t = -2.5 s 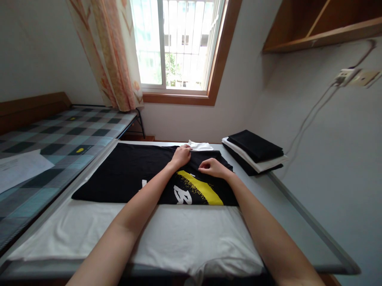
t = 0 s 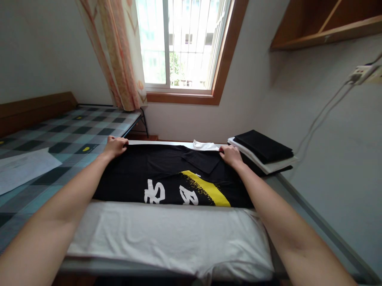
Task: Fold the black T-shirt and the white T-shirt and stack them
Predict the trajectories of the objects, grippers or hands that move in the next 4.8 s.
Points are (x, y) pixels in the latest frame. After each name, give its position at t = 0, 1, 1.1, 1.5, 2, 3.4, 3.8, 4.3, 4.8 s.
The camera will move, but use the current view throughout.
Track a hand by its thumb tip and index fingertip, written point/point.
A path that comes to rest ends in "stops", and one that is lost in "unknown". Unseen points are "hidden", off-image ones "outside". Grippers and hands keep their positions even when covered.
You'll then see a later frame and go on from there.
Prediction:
black T-shirt with yellow and white print: (173, 176) (171, 182) stops
left hand: (126, 147)/(128, 146) (105, 177)/(110, 172) (105, 177)/(110, 172) (102, 175)/(104, 173) (102, 163)/(104, 161) (116, 185)/(123, 179) (173, 182)/(181, 174) (186, 174)/(188, 173) (189, 183)/(189, 181)
right hand: (221, 153)/(220, 152) (227, 175)/(223, 169) (218, 175)/(213, 170) (183, 177)/(179, 173) (185, 158)/(181, 158) (213, 173)/(209, 170) (230, 175)/(226, 170) (235, 170)/(229, 166) (238, 179)/(235, 178)

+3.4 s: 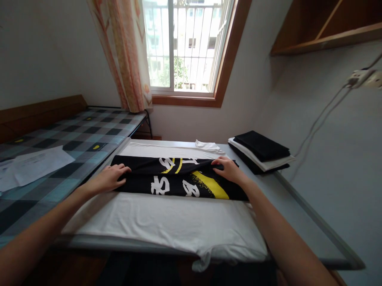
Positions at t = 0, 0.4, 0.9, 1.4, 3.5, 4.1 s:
left hand: (126, 178)/(131, 173) (177, 176)/(183, 170) (189, 170)/(191, 169) (191, 178)/(191, 177) (123, 154)/(120, 153) (124, 163)/(123, 156)
right hand: (213, 169)/(210, 166) (230, 172)/(225, 168) (234, 167)/(229, 164) (236, 175)/(233, 174) (231, 165)/(230, 159) (230, 167)/(229, 160)

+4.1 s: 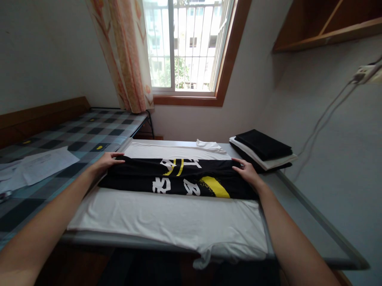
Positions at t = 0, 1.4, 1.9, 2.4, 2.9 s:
left hand: (127, 162)/(125, 156) (118, 176)/(121, 175) (157, 162)/(157, 164) (161, 169)/(160, 158) (160, 167)/(157, 156)
right hand: (231, 166)/(231, 159) (238, 178)/(235, 178) (217, 171)/(219, 172) (218, 171)/(221, 173) (207, 170)/(208, 161)

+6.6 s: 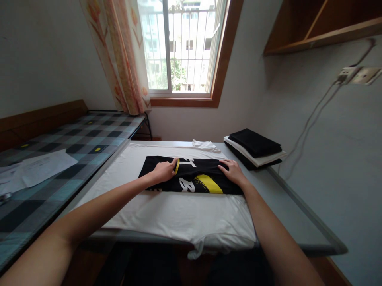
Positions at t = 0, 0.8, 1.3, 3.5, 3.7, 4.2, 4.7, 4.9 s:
black T-shirt with yellow and white print: (188, 175) (188, 175) (188, 175) (185, 174) (175, 174) stops
right hand: (219, 166)/(219, 162) (222, 163)/(225, 158) (227, 161)/(233, 160) (217, 159)/(218, 156) (190, 166)/(192, 164) (197, 171)/(196, 163) (205, 183)/(203, 168) (206, 181)/(203, 169)

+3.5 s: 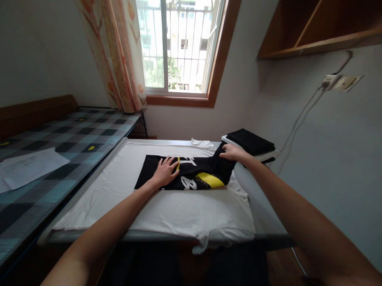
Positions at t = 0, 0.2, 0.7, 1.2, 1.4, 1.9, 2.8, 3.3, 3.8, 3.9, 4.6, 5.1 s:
black T-shirt with yellow and white print: (186, 172) (177, 172) (176, 172) (175, 173) (175, 172) (176, 172) (173, 170) (169, 157) stops
left hand: (179, 170)/(180, 162) (179, 168)/(180, 162) (183, 176)/(189, 170) (186, 180)/(196, 173) (186, 178)/(195, 173) (164, 170)/(160, 157) (157, 163)/(155, 153) (151, 154)/(149, 146) (190, 170)/(190, 156) (191, 168)/(190, 154) (185, 160)/(188, 156) (186, 163)/(182, 160)
right hand: (217, 157)/(218, 155) (191, 164)/(193, 163) (199, 169)/(198, 161) (207, 181)/(204, 166) (208, 179)/(204, 167) (207, 180)/(206, 163) (205, 178)/(199, 164) (199, 160)/(195, 150) (199, 161)/(198, 152) (200, 161)/(198, 152) (199, 161)/(197, 153) (197, 163)/(191, 155)

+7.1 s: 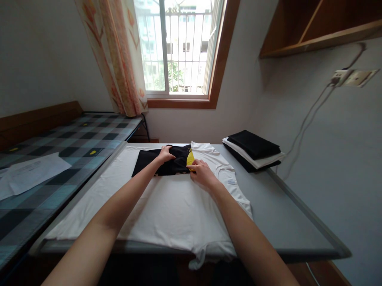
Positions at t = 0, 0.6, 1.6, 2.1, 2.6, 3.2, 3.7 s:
black T-shirt with yellow and white print: (165, 162) (164, 162) (167, 162) (173, 160) (199, 166) (181, 167) (181, 168)
left hand: (175, 156)/(174, 146) (184, 162)/(184, 154) (151, 157)/(151, 157) (138, 151)/(140, 152) (156, 155)/(157, 156) (170, 164)/(169, 156) (175, 172)/(173, 160)
right hand: (191, 171)/(186, 167) (187, 167)/(186, 163) (189, 153)/(193, 154) (194, 146)/(196, 145) (216, 155)/(220, 155) (184, 163)/(186, 156) (189, 163)/(191, 158)

